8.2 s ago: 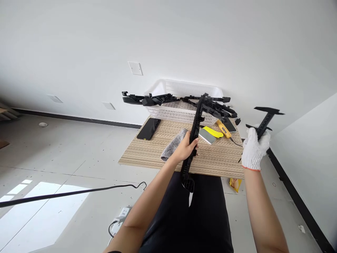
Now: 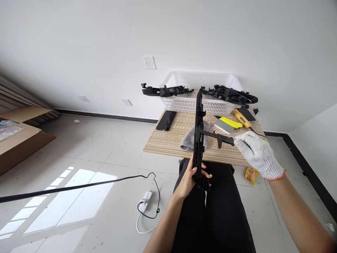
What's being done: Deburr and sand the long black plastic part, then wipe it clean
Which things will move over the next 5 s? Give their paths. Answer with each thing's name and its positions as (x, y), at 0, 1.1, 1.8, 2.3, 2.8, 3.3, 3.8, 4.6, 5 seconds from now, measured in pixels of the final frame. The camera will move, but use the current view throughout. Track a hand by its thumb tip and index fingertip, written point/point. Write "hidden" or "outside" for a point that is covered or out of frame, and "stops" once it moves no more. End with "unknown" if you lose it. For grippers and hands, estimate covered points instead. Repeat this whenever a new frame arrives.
long black plastic part: (199, 138) (198, 140) (197, 139) (200, 138) (201, 138) (200, 137) (200, 135) (200, 134) (201, 130)
black caliper: (227, 140) (218, 139) (218, 138) (220, 136) (223, 144) (221, 146) (221, 155) stops
left hand: (197, 166)/(199, 155) (198, 167)/(200, 162) (198, 168)/(200, 165) (199, 167)/(206, 166) (198, 184)/(204, 170) (210, 199)/(206, 172) (207, 190)/(204, 173) (199, 174)/(207, 172) (204, 182)/(205, 167)
right hand: (236, 141)/(233, 143) (224, 138)/(222, 142) (223, 139)/(218, 134) (224, 136)/(229, 139) (222, 144)/(229, 144) (223, 147)/(226, 142) (221, 152)/(221, 141) (214, 160)/(227, 154) (216, 156)/(226, 160)

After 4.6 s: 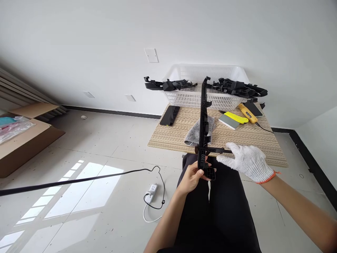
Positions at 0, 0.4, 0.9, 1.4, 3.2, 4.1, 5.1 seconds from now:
long black plastic part: (204, 129) (206, 125) (204, 119) (205, 119) (200, 98) (203, 98) (203, 96)
black caliper: (225, 151) (224, 151) (223, 151) hidden (245, 136) stops
yellow utility knife: (235, 117) (235, 117) (235, 117) (235, 117) (234, 138) (228, 145) (228, 144)
left hand: (204, 169)/(211, 167) (209, 176)/(210, 162) (206, 166)/(210, 160) (207, 166)/(208, 158) (197, 129)/(207, 133) (191, 131)/(206, 131) (192, 131)/(207, 134)

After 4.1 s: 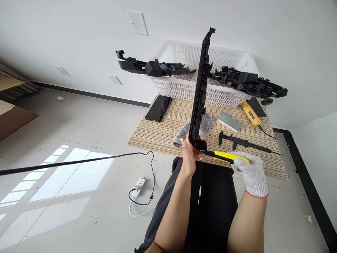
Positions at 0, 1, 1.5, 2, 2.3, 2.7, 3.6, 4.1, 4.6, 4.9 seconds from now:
yellow utility knife: (226, 157) (227, 155) (232, 155) (231, 153) (228, 157) (230, 156) (233, 150) (231, 155) stops
left hand: (181, 136)/(201, 135) (182, 136)/(202, 138) (185, 136)/(203, 139) stops

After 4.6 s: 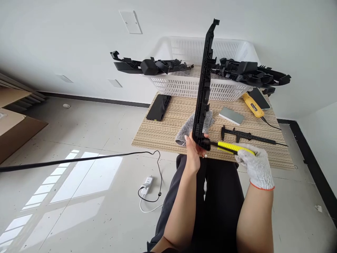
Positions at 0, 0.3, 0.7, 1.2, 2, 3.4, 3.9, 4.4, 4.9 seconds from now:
long black plastic part: (204, 86) (204, 85) (204, 86) (204, 86) (205, 86) (207, 103) (205, 102) (207, 98) (207, 100)
yellow utility knife: (232, 148) (233, 149) (236, 145) (231, 151) (233, 151) (242, 144) (238, 147) (234, 142) (235, 143)
left hand: (185, 134)/(206, 136) (185, 134)/(206, 136) (185, 134)/(206, 136) (185, 133)/(206, 136) (185, 133)/(206, 136) (204, 136)/(213, 142) (200, 130)/(202, 138) (200, 131)/(208, 136) (198, 132)/(207, 136)
right hand: (236, 149)/(234, 146) (236, 150)/(233, 146) (237, 150)/(235, 147) (236, 151)/(234, 148) (240, 150)/(238, 150) (249, 148)/(250, 153) (245, 149)/(243, 150) (237, 147)/(235, 145) (237, 146)/(235, 144)

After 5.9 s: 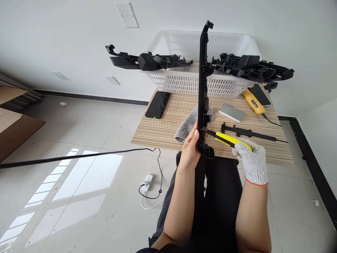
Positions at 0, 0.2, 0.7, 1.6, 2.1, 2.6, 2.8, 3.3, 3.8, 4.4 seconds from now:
long black plastic part: (203, 91) (204, 92) (208, 93) stops
left hand: (200, 129)/(199, 120) (200, 129)/(200, 121) (198, 129)/(200, 121) (203, 132)/(200, 121) (209, 135)/(204, 122) (209, 135)/(204, 123) (208, 135)/(203, 122) stops

